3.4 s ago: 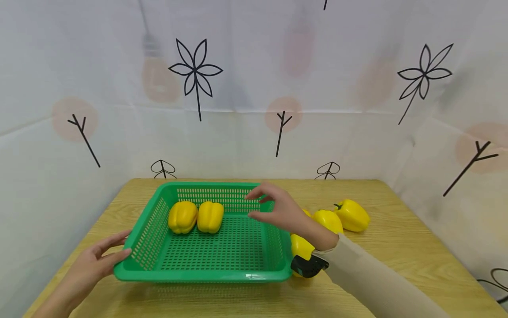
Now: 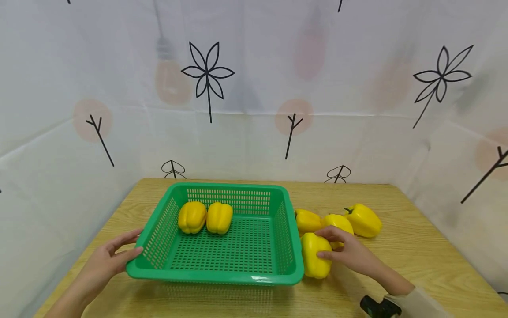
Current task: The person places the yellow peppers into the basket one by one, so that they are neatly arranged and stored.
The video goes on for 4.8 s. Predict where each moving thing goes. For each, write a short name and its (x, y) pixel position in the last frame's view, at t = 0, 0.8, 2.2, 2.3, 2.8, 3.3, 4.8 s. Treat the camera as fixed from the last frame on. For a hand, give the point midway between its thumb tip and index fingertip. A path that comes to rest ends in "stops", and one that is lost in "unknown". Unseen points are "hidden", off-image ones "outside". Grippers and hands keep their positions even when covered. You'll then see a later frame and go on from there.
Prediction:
yellow bell pepper: (316, 255) (321, 241) (298, 221) (297, 221) (285, 216) (270, 210) (243, 211)
right hand: (324, 245) (332, 230) (309, 210) (307, 209) (295, 205) (278, 200) (248, 201)

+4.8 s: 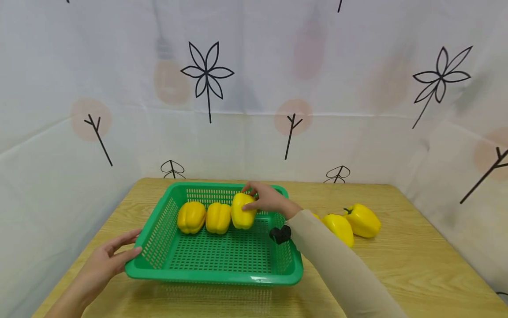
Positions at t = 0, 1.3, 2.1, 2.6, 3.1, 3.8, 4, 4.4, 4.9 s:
right hand: (248, 202) (258, 198) (274, 201) (290, 204) (310, 209) (338, 214) (346, 215) (356, 218) (365, 216)

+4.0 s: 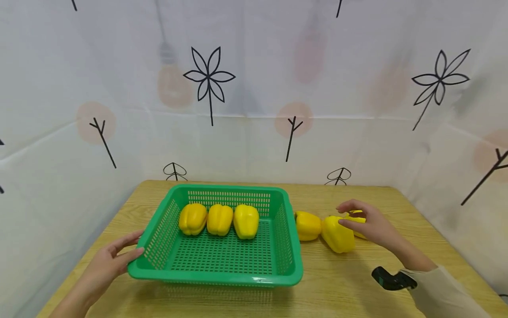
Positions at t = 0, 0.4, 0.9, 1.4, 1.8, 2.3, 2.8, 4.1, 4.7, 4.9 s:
yellow bell pepper: (359, 222) (359, 222) (365, 224) (359, 224) (357, 225) (358, 226) (360, 224) (358, 208) (344, 205) (339, 204)
right hand: (345, 217) (356, 219) (365, 217) (371, 220) (366, 220) (368, 221) (371, 221) (372, 204) (359, 202) (355, 200)

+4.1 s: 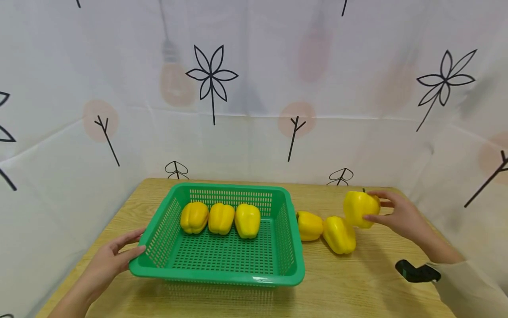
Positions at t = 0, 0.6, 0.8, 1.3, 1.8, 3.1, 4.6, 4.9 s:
yellow bell pepper: (361, 208) (348, 205) (343, 204) (330, 200) (314, 195) (253, 197) (200, 242) (196, 249)
right hand: (374, 205) (361, 203) (357, 201) (344, 196) (329, 193) (266, 193) (206, 237) (208, 241)

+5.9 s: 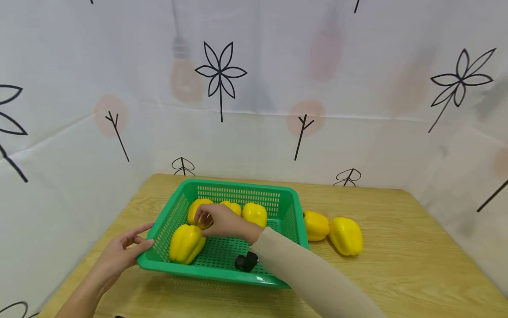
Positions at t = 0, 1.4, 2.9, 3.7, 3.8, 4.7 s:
right hand: (205, 230) (269, 216) (342, 239) (354, 241) (353, 241) (359, 230)

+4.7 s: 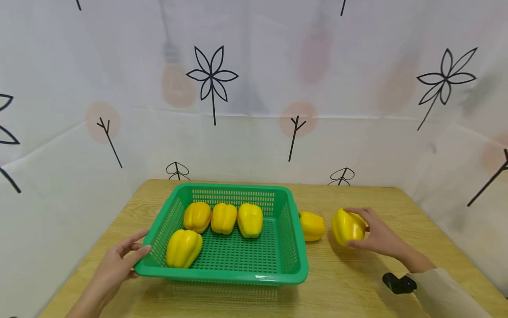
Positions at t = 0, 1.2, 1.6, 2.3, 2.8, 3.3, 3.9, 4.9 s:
yellow bell pepper: (348, 228) (336, 215) (327, 211) (302, 208) (280, 206) (260, 207) (240, 218) (216, 243)
right hand: (353, 228) (341, 216) (331, 214) (307, 210) (283, 208) (262, 208) (239, 218) (219, 245)

